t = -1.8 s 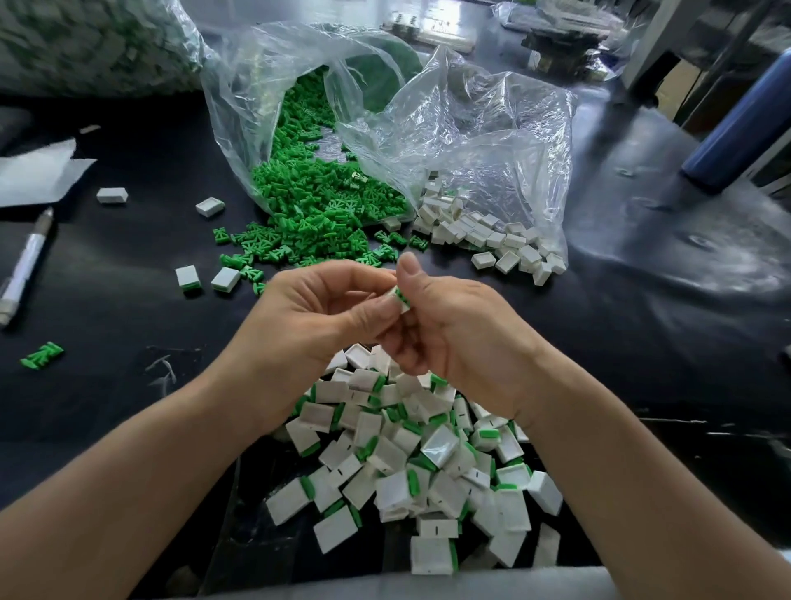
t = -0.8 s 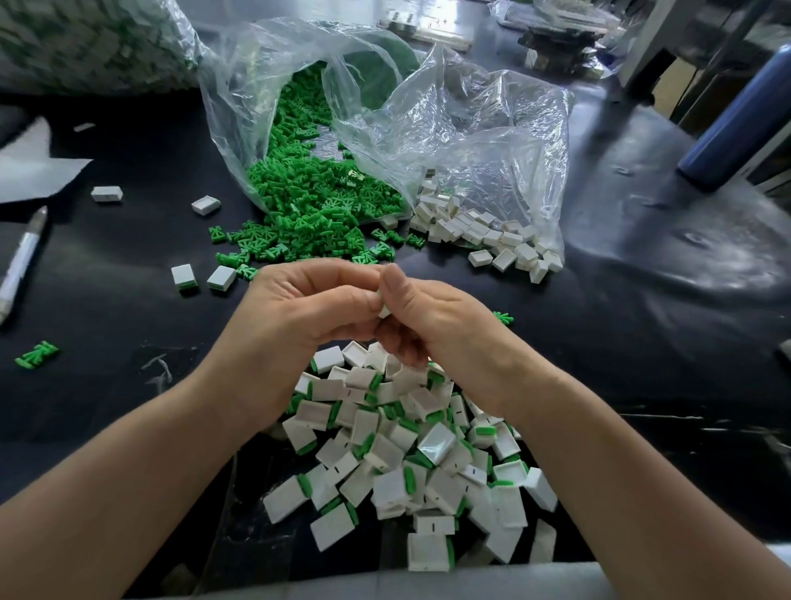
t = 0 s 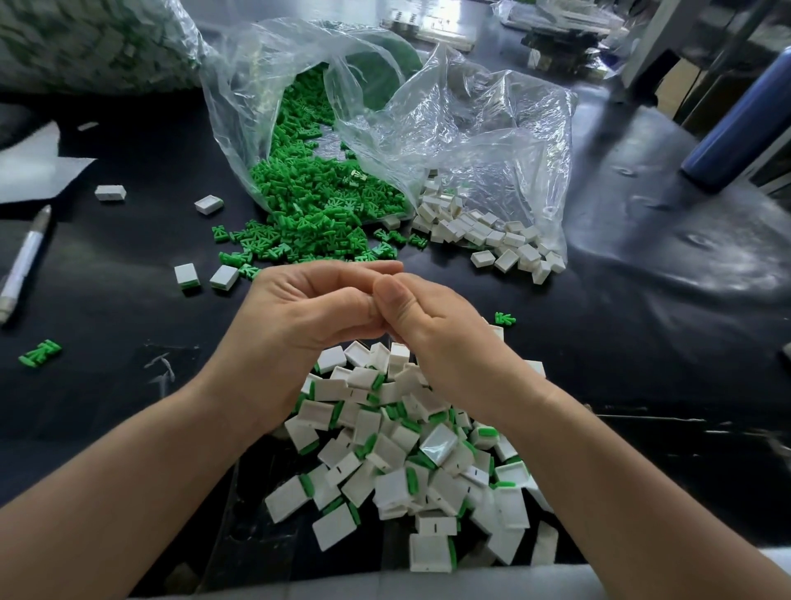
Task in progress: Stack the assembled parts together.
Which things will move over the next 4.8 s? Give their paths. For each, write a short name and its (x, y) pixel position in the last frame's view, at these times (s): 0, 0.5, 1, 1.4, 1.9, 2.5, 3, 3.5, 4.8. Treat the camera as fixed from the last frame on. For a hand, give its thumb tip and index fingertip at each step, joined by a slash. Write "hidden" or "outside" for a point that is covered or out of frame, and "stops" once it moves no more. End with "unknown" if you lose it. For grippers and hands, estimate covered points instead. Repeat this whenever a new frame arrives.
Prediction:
white plastic housing with green insert: (387, 301) (386, 296) (398, 389) stops
white plastic housing: hidden hidden hidden hidden (438, 281) (434, 275) (365, 291) (367, 293) (378, 303)
green plastic clip: hidden hidden (394, 286) (394, 286) (394, 286) (394, 286) (394, 286) (413, 293) (388, 296)
left hand: (380, 307)/(411, 298) (398, 310)/(406, 288) (386, 302)/(393, 307) (380, 292)/(390, 300) (381, 294)/(392, 301) (375, 294)/(386, 283) (366, 300)/(376, 281) (371, 301)/(379, 289) (389, 303)/(395, 306)
right hand: (368, 273)/(346, 302) (407, 241)/(399, 315) (451, 255)/(455, 242) (502, 253)/(500, 221) (449, 284)/(416, 247) (429, 276)/(426, 262) (403, 269)/(392, 250) (395, 296)/(404, 288) (387, 289)/(391, 313)

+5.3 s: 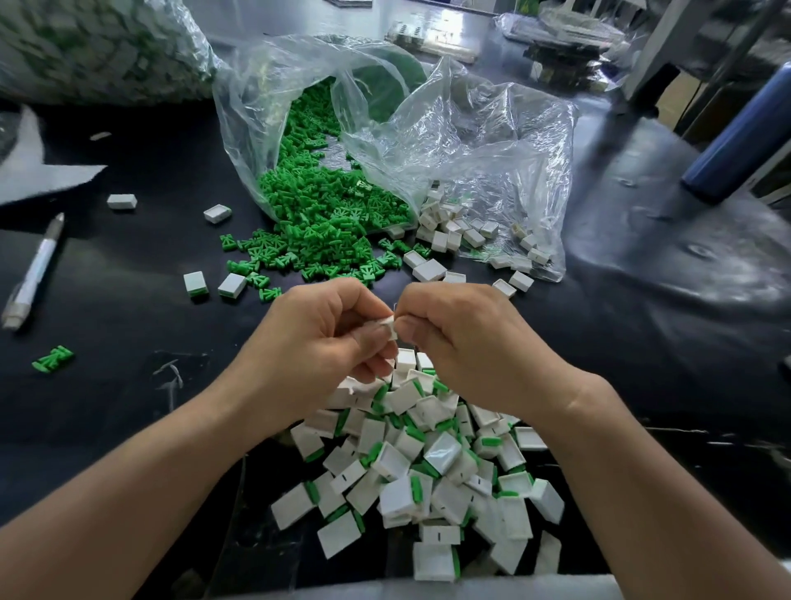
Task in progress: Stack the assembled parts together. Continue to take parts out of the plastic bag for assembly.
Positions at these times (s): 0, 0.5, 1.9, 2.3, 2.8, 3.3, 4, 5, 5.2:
white plastic housing: (386, 328) (393, 297) (398, 305) (394, 310) hidden hidden (393, 408) stops
white plastic housing: (455, 278) (455, 278) (455, 278) (455, 278) (455, 278) (455, 278) (455, 278) (341, 285) (300, 251)
left hand: (388, 332)/(395, 335) (399, 309)/(411, 303) (411, 310)/(418, 299) (385, 312)/(417, 291) (391, 319)/(423, 303) (387, 320)/(419, 308) (403, 314)/(420, 311) (354, 285)/(355, 269) (306, 241)/(304, 242)
right hand: (392, 315)/(404, 336) (409, 258)/(362, 331) (395, 282)/(375, 341) (392, 287)/(355, 335) (373, 282)/(343, 305) (374, 281)/(349, 310) (458, 270)/(459, 245) (404, 286)/(407, 291) (413, 281)/(415, 285)

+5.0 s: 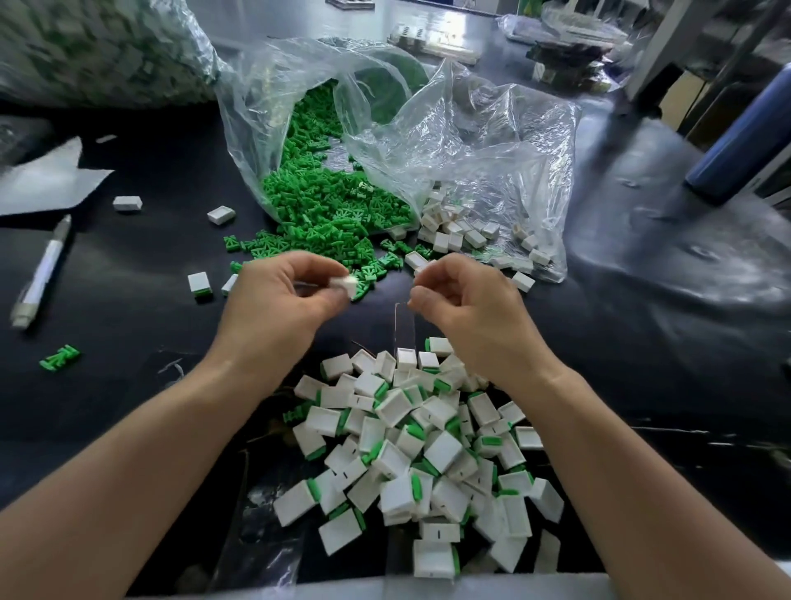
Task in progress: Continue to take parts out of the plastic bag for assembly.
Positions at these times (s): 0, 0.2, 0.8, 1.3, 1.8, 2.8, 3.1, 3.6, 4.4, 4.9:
white plastic housing: (342, 286) (302, 252) (344, 266) (352, 277) (393, 308) (394, 311) (392, 312) (390, 307) (391, 304) (402, 303)
green plastic clip: hidden hidden hidden (388, 308) (431, 267) (404, 304) (401, 308) (400, 301) (406, 298) (410, 296)
left hand: (356, 286)/(356, 270) (309, 242)/(306, 243) (350, 262)/(354, 261) (365, 276)/(366, 269) (396, 314)/(395, 304) (403, 315)/(407, 308) (402, 317)/(405, 314) (399, 309)/(403, 305) (397, 314)/(403, 302) (405, 316)/(418, 307)
right hand: (405, 287)/(408, 292) (414, 282)/(416, 286) (414, 296)/(399, 286) (398, 304)/(384, 296) (419, 276)/(421, 270) (402, 297)/(408, 294) (397, 300)/(400, 318) (400, 271)/(412, 320) (387, 279)/(404, 319) (413, 259)/(376, 334)

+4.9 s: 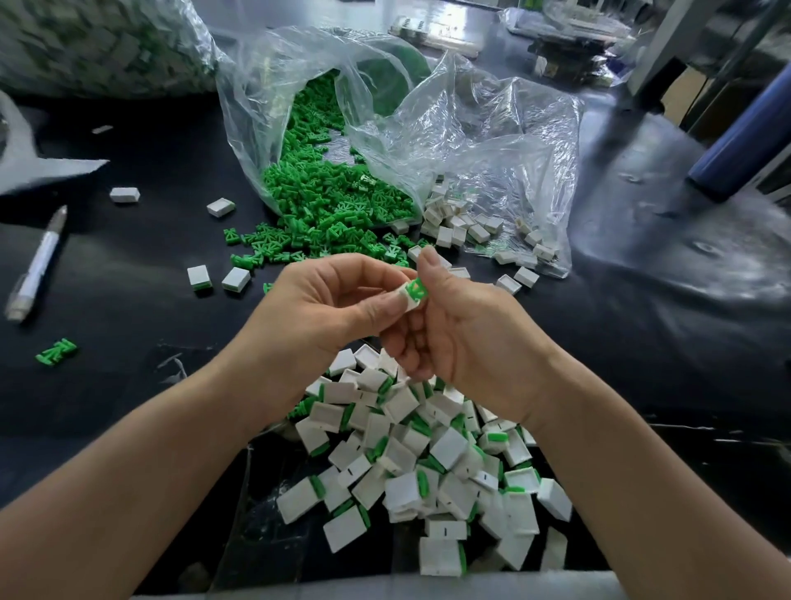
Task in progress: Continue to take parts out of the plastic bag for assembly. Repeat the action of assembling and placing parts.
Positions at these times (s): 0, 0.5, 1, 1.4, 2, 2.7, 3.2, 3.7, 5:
green plastic clip: (417, 289) (410, 295) (401, 295) hidden hidden hidden hidden (396, 307) (404, 291)
left hand: (411, 310)/(424, 301) (421, 309)/(436, 298) (400, 306)/(426, 302) (405, 327)/(431, 308) (394, 313)/(425, 298) (390, 316)/(422, 302) (403, 332)/(426, 299) (400, 318)/(426, 298) (408, 322)/(414, 284)
right hand: (420, 252)/(381, 329) (408, 259)/(385, 335) (404, 263)/(389, 344) (387, 271)/(369, 311) (380, 276)/(352, 297) (379, 277)/(351, 294) (384, 272)/(346, 296) (387, 267)/(364, 310) (448, 242)/(440, 254)

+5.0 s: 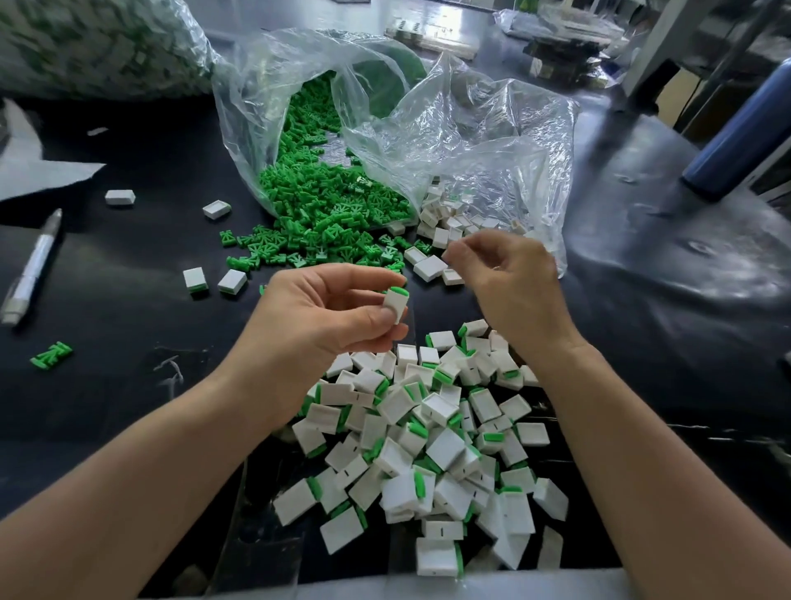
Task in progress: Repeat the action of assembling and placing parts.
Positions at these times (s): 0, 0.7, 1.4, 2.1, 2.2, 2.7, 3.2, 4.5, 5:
white plastic housing: (394, 304) (394, 312) (401, 405) stops
white plastic housing: (454, 277) (454, 276) (454, 275) (373, 297) (369, 292) (369, 291) (380, 296) (386, 326) (385, 320)
green plastic clip: hidden hidden hidden hidden hidden (406, 310) (405, 286) (395, 322) (401, 312)
left hand: (404, 323)/(409, 286) (399, 322)/(407, 307) (384, 271)/(393, 291) (376, 295)/(379, 286) (371, 294)/(378, 281) (378, 304)/(378, 283) (387, 308)/(389, 291) (395, 332)/(405, 329) (397, 337)/(405, 331)
right hand: (444, 243)/(436, 256) (396, 292)/(406, 310) (454, 278)/(451, 254) (381, 290)/(382, 267) (398, 283)/(387, 259) (394, 313)/(391, 299) (401, 289)/(401, 269) (396, 315)/(415, 330) (390, 318)/(405, 337)

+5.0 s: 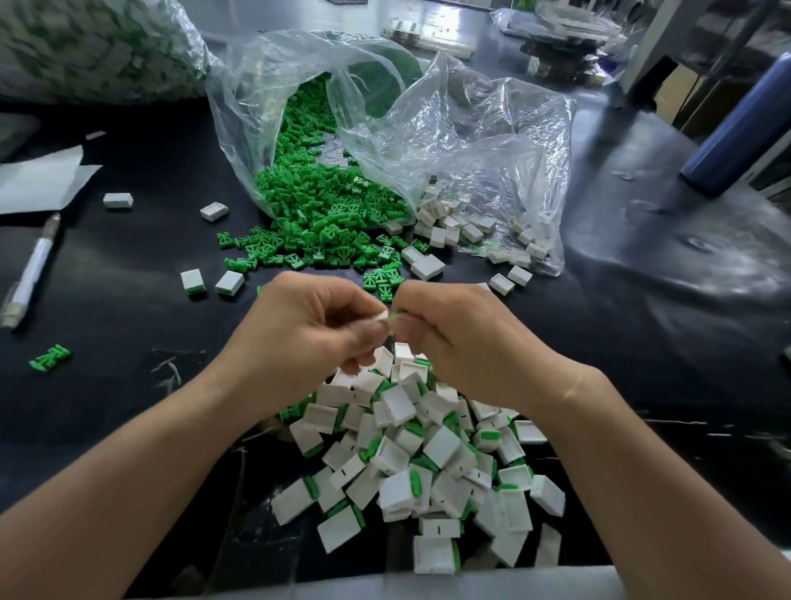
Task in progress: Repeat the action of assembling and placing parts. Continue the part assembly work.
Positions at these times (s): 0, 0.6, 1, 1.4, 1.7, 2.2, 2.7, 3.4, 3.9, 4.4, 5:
white plastic housing: (381, 319) (394, 299) (391, 304) (389, 308) (394, 309) (393, 308) (393, 307) (397, 397) stops
green plastic clip: (396, 311) (403, 297) (401, 290) (385, 294) (389, 294) hidden hidden hidden hidden hidden hidden
white plastic housing: (428, 267) (428, 267) (428, 267) (428, 267) (428, 267) (428, 267) (428, 267) (428, 267) (435, 293) (391, 279) (347, 276)
left hand: (393, 335)/(401, 330) (401, 316)/(416, 298) (394, 307)/(414, 286) (385, 309)/(422, 293) (389, 310)/(424, 296) (389, 315)/(422, 301) (392, 308)/(425, 294) (419, 304)/(420, 314) (366, 267)/(388, 289) (388, 313)/(391, 278) (369, 280)/(367, 266)
right hand: (386, 317)/(402, 336) (405, 257)/(371, 340) (396, 259)/(365, 339) (384, 277)/(358, 340) (385, 264)/(362, 341) (372, 274)/(360, 318) (381, 260)/(356, 315) (434, 267)/(431, 243) (437, 285)/(419, 256) (376, 288)/(389, 272) (385, 296)/(370, 271)

